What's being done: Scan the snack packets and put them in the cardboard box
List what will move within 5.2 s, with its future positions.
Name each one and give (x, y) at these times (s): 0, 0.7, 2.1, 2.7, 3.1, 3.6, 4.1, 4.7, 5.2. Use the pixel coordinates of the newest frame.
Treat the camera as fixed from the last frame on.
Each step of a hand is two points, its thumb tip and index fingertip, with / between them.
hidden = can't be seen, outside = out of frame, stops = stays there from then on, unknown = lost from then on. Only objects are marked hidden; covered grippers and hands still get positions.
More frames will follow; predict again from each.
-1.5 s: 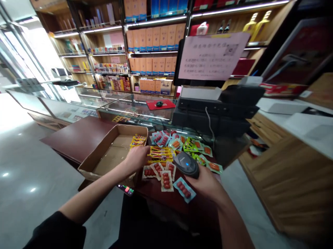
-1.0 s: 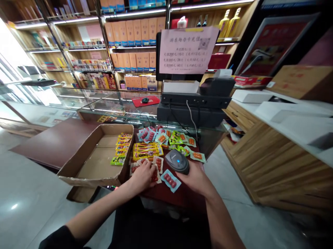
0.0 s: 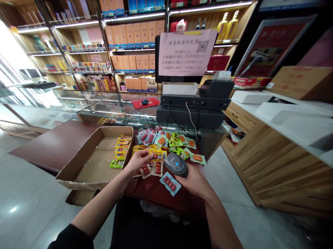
gray handheld barcode scanner: (175, 165) (175, 164) (156, 156) (173, 162) (177, 164) (179, 164) (175, 164) (176, 163) (166, 159)
yellow mini sausage packet: (157, 154) (156, 153) (123, 140) stops
yellow mini sausage packet: (158, 167) (158, 167) (158, 167) (158, 167) (159, 169) (159, 163) (156, 152) (156, 154) (134, 137)
left hand: (155, 155)/(155, 155) (154, 153)/(153, 154) (123, 137)/(118, 136) (153, 176)/(160, 162) (156, 182)/(161, 165) (156, 168)/(160, 164) (155, 154)/(153, 151) (155, 156)/(153, 154) (132, 136)/(128, 135)
right hand: (176, 175)/(172, 166) (174, 173)/(171, 165) (155, 165)/(154, 157) (174, 172)/(171, 163) (177, 173)/(174, 163) (178, 173)/(176, 163) (175, 173)/(174, 165) (174, 172)/(173, 163) (164, 169)/(165, 167)

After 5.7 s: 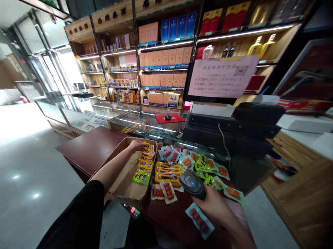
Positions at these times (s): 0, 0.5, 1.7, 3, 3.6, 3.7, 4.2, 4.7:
gray handheld barcode scanner: (192, 185) (193, 184) (206, 202) (207, 204) (207, 204) (205, 202) (189, 187) (188, 183)
yellow mini sausage packet: (168, 192) (168, 192) (170, 197) (179, 180) (180, 181) (179, 180) (150, 146) (149, 150)
left hand: (150, 144)/(144, 144) (149, 146)/(144, 146) (171, 199)/(172, 187) (183, 180)/(182, 178) (183, 184)/(179, 180) (181, 181)/(177, 177) (150, 146)/(148, 146) (151, 145)/(145, 146)
right hand: (189, 196)/(190, 191) (191, 195)/(191, 191) (203, 218)/(201, 209) (205, 219)/(204, 209) (205, 218)/(205, 216) (204, 217)/(204, 214) (190, 200)/(189, 195) (190, 194)/(187, 188)

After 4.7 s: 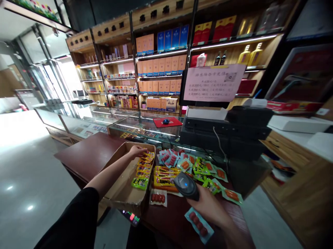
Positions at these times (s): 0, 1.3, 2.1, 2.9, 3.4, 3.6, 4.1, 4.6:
gray handheld barcode scanner: (186, 186) (230, 215) (225, 213) (216, 204) (182, 187) (175, 183) (176, 180) (187, 186)
blue mini sausage packet: (199, 224) hidden (195, 190) (186, 177) (135, 157) (130, 154) (135, 155) (135, 155)
right hand: (188, 197)/(185, 191) (230, 230)/(224, 213) (227, 228)/(219, 209) (215, 217)/(210, 202) (183, 198)/(180, 188) (176, 193)/(174, 186) (177, 191)/(174, 181) (189, 197)/(185, 187)

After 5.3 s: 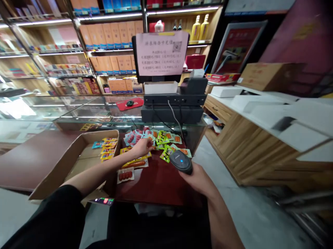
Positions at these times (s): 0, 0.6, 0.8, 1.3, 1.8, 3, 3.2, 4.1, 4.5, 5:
gray handheld barcode scanner: (181, 162) (194, 165) (188, 164) (164, 159) (151, 160) (141, 157) (136, 157) (138, 158) (151, 164) (163, 170)
green snack packet: (166, 154) (166, 154) (165, 155) (147, 158) (135, 150) (103, 152) (101, 158) (100, 164) (100, 167) (100, 167)
yellow mini sausage packet: (125, 175) (125, 175) (125, 175) (125, 175) (125, 175) (125, 175) (125, 175) (125, 175) (129, 174) (138, 165)
left hand: (153, 148)/(153, 146) (166, 159)/(172, 147) (164, 157)/(167, 148) (148, 157)/(151, 155) (135, 153)/(135, 147) (102, 153)/(105, 148) (97, 156)/(96, 154) (111, 161)/(111, 157) (127, 181)/(130, 169) (140, 166)/(138, 161)
right hand: (180, 170)/(177, 162) (192, 173)/(189, 165) (187, 172)/(184, 165) (166, 168)/(162, 160) (152, 168)/(149, 161) (141, 165)/(139, 160) (136, 165)/(136, 160) (139, 167)/(138, 162) (152, 174)/(150, 166) (163, 180)/(161, 170)

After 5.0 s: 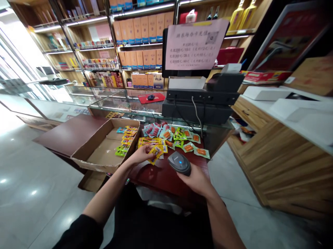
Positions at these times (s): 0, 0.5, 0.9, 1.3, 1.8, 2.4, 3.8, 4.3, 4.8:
gray handheld barcode scanner: (180, 163) (182, 159) (181, 158) (181, 157) (162, 150) (156, 149) (197, 154) (179, 141) (173, 141)
yellow mini sausage packet: (155, 154) (163, 149) (163, 149) (162, 149) (126, 130) (128, 133) stops
green snack packet with orange filling: (166, 134) (166, 134) (166, 134) (166, 134) (166, 134) (166, 134) (169, 135) (161, 130) (158, 130)
left hand: (157, 155)/(155, 151) (163, 150)/(161, 147) (164, 149)/(159, 148) (163, 148)/(159, 147) (127, 132)/(121, 133) (127, 139)/(124, 134) (167, 134)/(166, 134) (162, 132)/(160, 131) (157, 132)/(155, 129)
right hand: (178, 172)/(177, 163) (179, 167)/(178, 161) (180, 165)/(177, 160) (178, 165)/(177, 159) (161, 158)/(161, 155) (155, 156)/(155, 153) (196, 161)/(194, 156) (178, 149)/(177, 145) (171, 148)/(170, 144)

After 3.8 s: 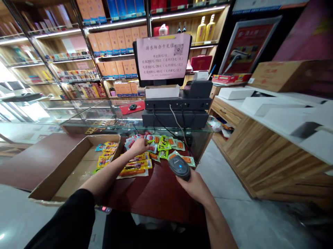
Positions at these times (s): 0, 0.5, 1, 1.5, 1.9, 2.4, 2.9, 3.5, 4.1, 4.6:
gray handheld barcode scanner: (180, 167) (158, 157) (152, 157) (144, 160) (130, 161) (130, 161) (162, 159) (188, 166) (183, 167) (171, 169)
green snack packet with orange filling: (151, 147) (139, 145) (136, 146) (119, 150) (96, 168) stops
left hand: (149, 146)/(148, 146) (140, 149)/(140, 146) (134, 149)/(133, 145) (117, 151)/(117, 148) (92, 165)/(92, 165) (98, 168)/(96, 165) (133, 160)/(133, 155) (159, 157)/(155, 152) (151, 162)/(153, 154) (152, 152)/(146, 149)
right hand: (178, 175)/(176, 168) (157, 167)/(157, 160) (151, 166)/(150, 160) (143, 169)/(142, 162) (130, 170)/(129, 163) (128, 169)/(128, 162) (159, 168)/(159, 160) (185, 175)/(184, 169) (181, 176)/(179, 168) (169, 179)/(167, 168)

